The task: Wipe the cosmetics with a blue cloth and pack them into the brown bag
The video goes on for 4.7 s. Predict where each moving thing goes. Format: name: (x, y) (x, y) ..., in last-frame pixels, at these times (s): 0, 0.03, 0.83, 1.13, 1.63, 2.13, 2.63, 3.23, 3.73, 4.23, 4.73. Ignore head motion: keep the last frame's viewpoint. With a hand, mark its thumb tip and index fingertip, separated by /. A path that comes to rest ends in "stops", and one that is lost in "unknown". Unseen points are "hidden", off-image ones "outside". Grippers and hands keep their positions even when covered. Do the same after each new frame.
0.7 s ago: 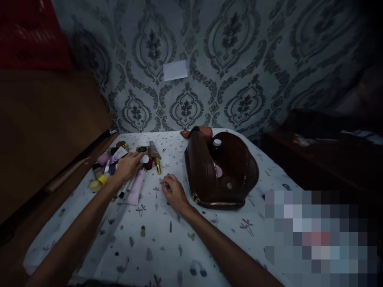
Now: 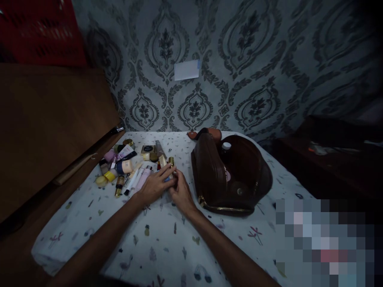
blue cloth: (167, 179) (167, 179) hidden hidden (163, 171) (166, 182) (164, 173) (168, 171) (168, 176) (162, 170) (168, 171)
cream tube with white cap: (163, 163) (164, 163) (182, 170) (177, 173) (174, 174) (173, 175) (176, 173) (173, 184) (175, 180) (171, 187) (173, 177)
left hand: (167, 182)/(175, 181) (166, 182)/(175, 181) (159, 171)/(168, 160) (163, 174)/(171, 169) (163, 172)/(169, 159) (167, 175)/(170, 167) (165, 177)/(166, 168) (166, 175)/(172, 172) stops
right hand: (171, 187)/(172, 168) (170, 187)/(172, 168) (176, 175)/(184, 166) (174, 175)/(180, 168) (174, 176)/(176, 168) (172, 177)/(173, 169) (175, 176)/(178, 170) (174, 188)/(172, 178) (170, 191)/(175, 175) (167, 195)/(168, 181) (174, 187)/(177, 178)

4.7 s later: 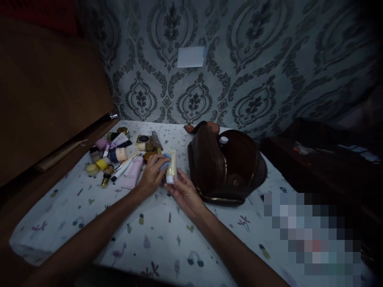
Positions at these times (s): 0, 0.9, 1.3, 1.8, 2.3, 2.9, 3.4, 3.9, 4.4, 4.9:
blue cloth: (166, 160) (159, 175) (168, 172) (149, 170) (151, 165) (151, 162) (153, 169) (151, 172) (150, 163) (157, 164)
cream tube with white cap: (171, 167) (167, 171) (177, 165) (166, 174) (165, 179) (164, 181) (165, 180) (163, 181) (160, 182) (172, 171)
left hand: (166, 165)/(170, 161) (161, 157)/(165, 161) (179, 180)/(174, 161) (155, 180)/(162, 164) (159, 158)/(162, 159) (158, 157)/(156, 165) (160, 159)/(156, 167) (160, 158)/(162, 164) (159, 156)/(159, 164) (157, 169)/(160, 155)
right hand: (173, 176)/(174, 168) (163, 185)/(162, 175) (173, 175)/(176, 169) (179, 170)/(179, 167) (169, 180)/(169, 177) (164, 184)/(168, 179) (166, 191)/(167, 174) (165, 185)/(161, 182) (162, 187)/(163, 179) (169, 181)/(171, 172)

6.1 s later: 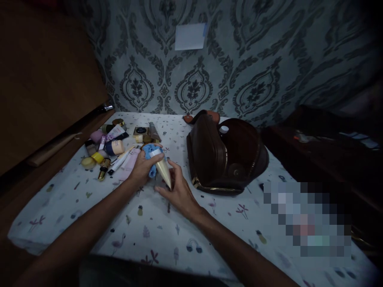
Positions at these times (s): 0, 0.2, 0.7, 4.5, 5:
blue cloth: (151, 157) (151, 157) (146, 156) (161, 162) (164, 157)
cream tube with white cap: (162, 168) (164, 169) (164, 168) (179, 168) (188, 160)
left hand: (165, 155)/(159, 148) (163, 153)/(158, 150) (157, 147)/(154, 153) (170, 169)/(164, 167) unknown
right hand: (157, 185)/(165, 163) (162, 178)/(162, 172) (162, 178)/(172, 159) (184, 166)/(189, 158) (186, 168)/(193, 154)

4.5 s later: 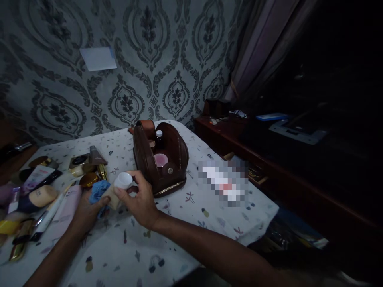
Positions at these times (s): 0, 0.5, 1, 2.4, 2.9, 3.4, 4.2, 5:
blue cloth: (99, 191) (97, 186) (95, 179) hidden hidden hidden hidden (125, 141)
cream tube with white cap: (117, 190) (112, 183) (113, 172) (166, 135) (162, 136) stops
right hand: (112, 190)/(121, 177) (110, 193)/(119, 173) (109, 184)/(119, 164) (167, 135)/(164, 128) (165, 137)/(162, 131) (162, 135)/(161, 131) (164, 134)/(161, 130) (175, 122)/(167, 122)

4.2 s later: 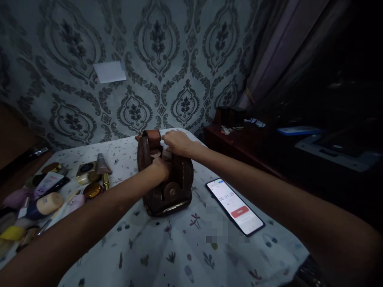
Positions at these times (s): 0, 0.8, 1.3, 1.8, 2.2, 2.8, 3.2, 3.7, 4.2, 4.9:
blue cloth: hidden (125, 158) (103, 207) (96, 219) (76, 215) (70, 207) (78, 201) (88, 194) (100, 203) (96, 209)
red jar with gold lid: (93, 191) (93, 191) (93, 191) (93, 191) (93, 191) (93, 191) (93, 192) (98, 201) (106, 201) (104, 206)
left hand: (167, 176)/(170, 170) (135, 154)/(134, 157) (111, 201)/(107, 211) (100, 213)/(101, 218) (78, 208)/(84, 207) (69, 209)/(73, 200) (82, 196)/(88, 184) (87, 193)/(92, 188) (108, 202)/(103, 196) (106, 209)/(108, 197)
right hand: (169, 147)/(166, 142) (180, 137)/(172, 136) (181, 148)/(173, 148) (108, 236)/(99, 235) (103, 222)/(100, 215) (103, 224)/(99, 223) (103, 223)/(99, 223) (103, 219)/(103, 213) (108, 219)/(107, 199) (110, 219)/(109, 198)

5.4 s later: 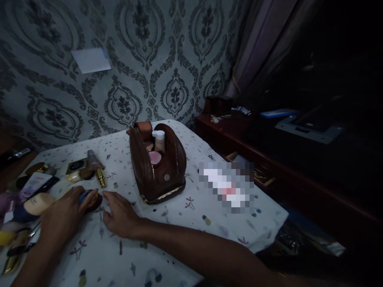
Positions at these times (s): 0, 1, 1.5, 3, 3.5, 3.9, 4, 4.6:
blue cloth: (84, 196) (90, 201) (86, 210) (89, 200) (96, 196) (96, 202) (95, 203) (99, 198)
red jar with gold lid: (93, 201) (98, 212) (103, 204) (110, 189) (110, 190) (115, 193) (115, 193) (112, 191)
left hand: (93, 192)/(86, 199) (98, 192)/(100, 191) (92, 187)/(95, 189) (91, 197)/(91, 186) (90, 190)/(102, 181) (99, 194)/(103, 189) (99, 194)/(103, 189) (98, 192)/(102, 182)
right hand: (104, 215)/(98, 193) (92, 227)/(95, 209) (94, 216)/(99, 199) (105, 189)/(108, 186) (102, 194)/(108, 186) (99, 199)/(106, 189) (99, 199)/(106, 189) (104, 191)/(112, 188)

